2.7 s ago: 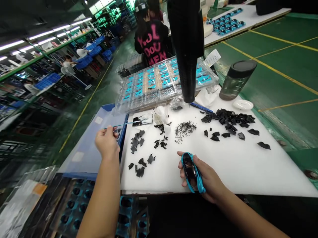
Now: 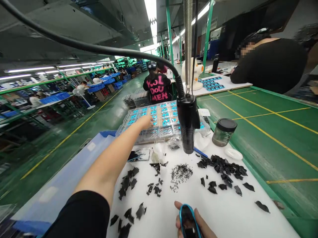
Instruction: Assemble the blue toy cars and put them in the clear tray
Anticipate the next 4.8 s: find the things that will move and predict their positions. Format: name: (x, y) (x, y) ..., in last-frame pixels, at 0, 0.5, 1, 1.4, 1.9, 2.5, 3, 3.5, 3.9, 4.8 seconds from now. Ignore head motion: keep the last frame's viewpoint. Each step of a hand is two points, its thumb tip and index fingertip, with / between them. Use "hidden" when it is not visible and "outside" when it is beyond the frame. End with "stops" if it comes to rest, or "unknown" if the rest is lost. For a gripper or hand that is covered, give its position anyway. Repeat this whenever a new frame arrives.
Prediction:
blue toy car body: hidden hidden (190, 227) (202, 231) (208, 231) outside outside outside outside (191, 237)
left hand: (155, 121)/(153, 120) (159, 119)/(157, 119) (152, 115)/(149, 116) (171, 215)/(172, 203) (159, 215)/(166, 210) (155, 230)/(155, 233) (179, 217)/(180, 219) (181, 216)/(181, 219) (175, 211)/(179, 207) (157, 196)/(158, 198)

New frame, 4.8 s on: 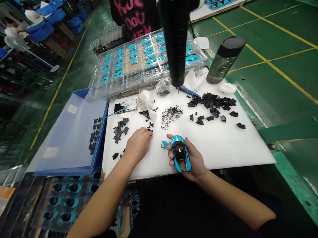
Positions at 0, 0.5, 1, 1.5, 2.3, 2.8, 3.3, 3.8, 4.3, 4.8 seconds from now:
blue toy car body: (180, 153) (179, 154) (177, 155) (176, 156) (177, 158) (172, 167) (165, 162) (184, 159) (199, 151) (200, 149)
black electric screwdriver: (175, 40) (175, 40) (175, 40) (175, 40) (175, 40) (175, 40) (175, 40) (175, 40) (154, 40) (155, 103)
left hand: (150, 135)/(152, 136) (148, 136)/(148, 136) (143, 148)/(141, 148) (151, 153)/(157, 146) (161, 151)/(173, 143) (161, 168)/(164, 138) (160, 165)/(161, 139) (152, 105)/(148, 83) (195, 47)/(180, 43) (145, 107)/(170, 96)
right hand: (184, 136)/(169, 135) (182, 136)/(167, 136) (180, 136)/(165, 137) (178, 138)/(163, 139) (177, 138)/(161, 144) (175, 147)/(163, 150) (165, 173)/(157, 158) (186, 153)/(179, 149) (205, 143)/(195, 143) (205, 141)/(195, 140)

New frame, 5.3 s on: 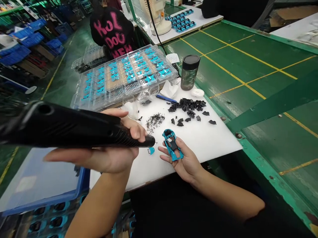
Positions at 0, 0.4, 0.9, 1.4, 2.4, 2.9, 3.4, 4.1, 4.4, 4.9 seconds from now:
blue toy car body: (172, 145) (172, 145) (171, 145) (169, 150) stops
black electric screwdriver: (82, 128) (77, 134) (78, 133) (80, 127) (89, 125) (91, 124) (95, 124) (98, 121) (103, 125) (110, 126)
left hand: (12, 180)/(130, 113) (2, 192)/(130, 116) (2, 177)/(128, 116) (8, 180)/(138, 108) (55, 184)/(141, 110) (53, 175)/(141, 110) (47, 168)/(146, 111) (49, 168)/(148, 120) unknown
right hand: (175, 138)/(170, 139) (174, 138)/(169, 139) (173, 137)/(170, 139) (171, 142)/(162, 145) (170, 142)/(161, 146) stops

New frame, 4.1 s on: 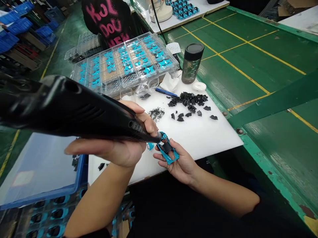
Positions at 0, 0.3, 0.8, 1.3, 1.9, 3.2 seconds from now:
black electric screwdriver: (89, 114) (96, 118) (104, 120) hidden (101, 111) hidden

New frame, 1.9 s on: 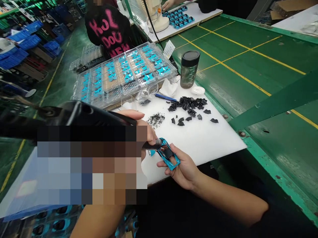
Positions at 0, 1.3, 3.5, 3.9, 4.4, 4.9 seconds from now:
blue toy car body: (167, 155) (166, 155) (167, 155) (167, 155) (166, 155) (173, 161)
black electric screwdriver: (99, 124) hidden hidden (110, 153) (105, 140) hidden
right hand: (169, 144)/(162, 146) (168, 145)/(162, 146) (169, 145)/(162, 148) (169, 144)/(163, 147) (169, 145)/(164, 149) (170, 162)/(165, 153)

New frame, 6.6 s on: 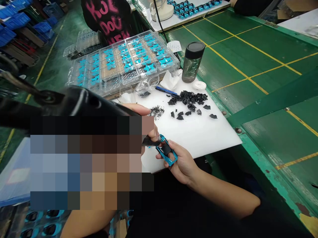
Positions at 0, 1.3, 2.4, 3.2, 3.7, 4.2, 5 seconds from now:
blue toy car body: (166, 151) (170, 148) (163, 142) (161, 144) (149, 158) (148, 159) (153, 150)
black electric screwdriver: (102, 118) hidden (157, 30) stops
right hand: (167, 140)/(161, 142) (166, 151)/(164, 142) (163, 149)/(161, 140) (173, 139)/(173, 131) (162, 138)/(160, 134) (164, 139)/(162, 136) (168, 116)/(170, 113)

